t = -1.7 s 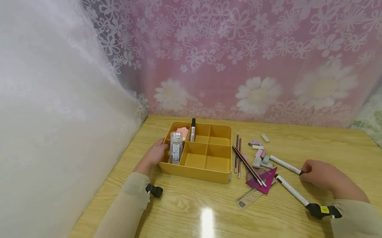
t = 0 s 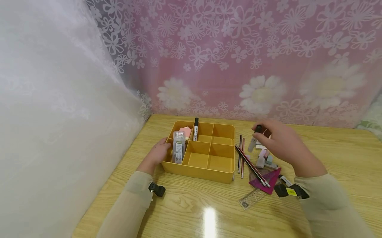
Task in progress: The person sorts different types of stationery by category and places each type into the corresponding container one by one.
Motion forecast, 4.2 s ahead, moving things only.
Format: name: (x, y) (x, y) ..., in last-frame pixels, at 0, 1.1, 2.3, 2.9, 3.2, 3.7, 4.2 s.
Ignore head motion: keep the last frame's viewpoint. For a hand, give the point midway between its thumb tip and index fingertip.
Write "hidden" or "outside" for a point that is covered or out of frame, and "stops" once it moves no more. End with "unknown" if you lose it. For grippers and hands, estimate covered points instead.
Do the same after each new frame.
white marker with black cap: (255, 139) (204, 127) (208, 132) stops
right hand: (256, 134) (207, 118) (215, 123) (233, 135) (256, 146) (283, 172) unknown

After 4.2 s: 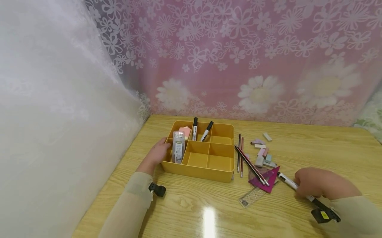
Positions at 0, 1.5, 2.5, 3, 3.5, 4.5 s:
white marker with black cap: hidden (277, 151) (237, 126) (214, 123) (209, 129) (207, 131)

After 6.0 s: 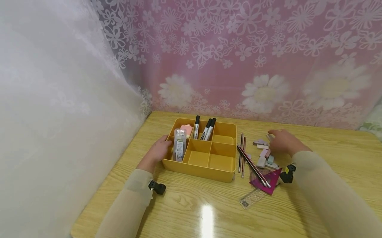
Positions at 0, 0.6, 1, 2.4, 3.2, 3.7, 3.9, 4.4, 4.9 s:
white eraser: (270, 136) (270, 138) (270, 138) (236, 133) hidden hidden hidden hidden hidden
right hand: (272, 137) (271, 139) (273, 139) (243, 134) (253, 135) (259, 141) (259, 143) (261, 146) (260, 146)

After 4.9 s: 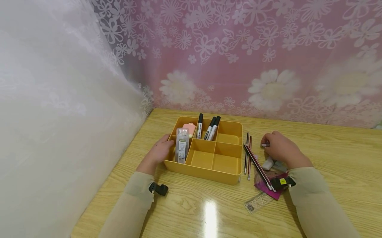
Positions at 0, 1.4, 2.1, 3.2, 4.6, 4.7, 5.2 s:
dark purple eraser: (264, 145) (235, 139) hidden hidden hidden hidden hidden
lavender eraser: (267, 142) (267, 142) (267, 142) (267, 143) (248, 135) (245, 137) hidden
right hand: (267, 147) (242, 134) (261, 129) (267, 144) (249, 133) (248, 135) (246, 136)

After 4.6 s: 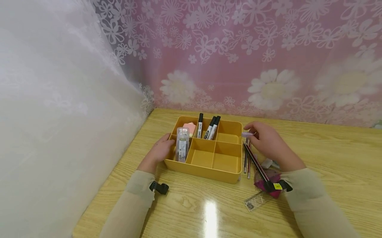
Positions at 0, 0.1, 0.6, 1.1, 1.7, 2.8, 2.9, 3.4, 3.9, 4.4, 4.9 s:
white eraser: (268, 151) (268, 151) (268, 151) (268, 151) (268, 150) (256, 131) (253, 132) (238, 138) hidden hidden hidden
right hand: (249, 132) (248, 134) (246, 135) (261, 133) (268, 144) (257, 132) (252, 132) (239, 139) (241, 137) (256, 133) (268, 139)

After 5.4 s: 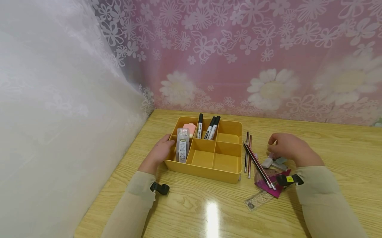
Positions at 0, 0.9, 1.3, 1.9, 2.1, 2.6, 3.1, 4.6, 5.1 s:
pink eraser: (276, 155) (275, 153) (268, 140) (246, 133) (242, 134) (239, 136) (227, 138) stops
light pink eraser: (272, 154) (272, 154) (272, 154) (272, 154) (272, 154) (272, 154) (272, 154) (268, 151) (260, 139)
right hand: (271, 147) (272, 151) (265, 142) (245, 133) (242, 136) (243, 136) (260, 135) (269, 151) (259, 140)

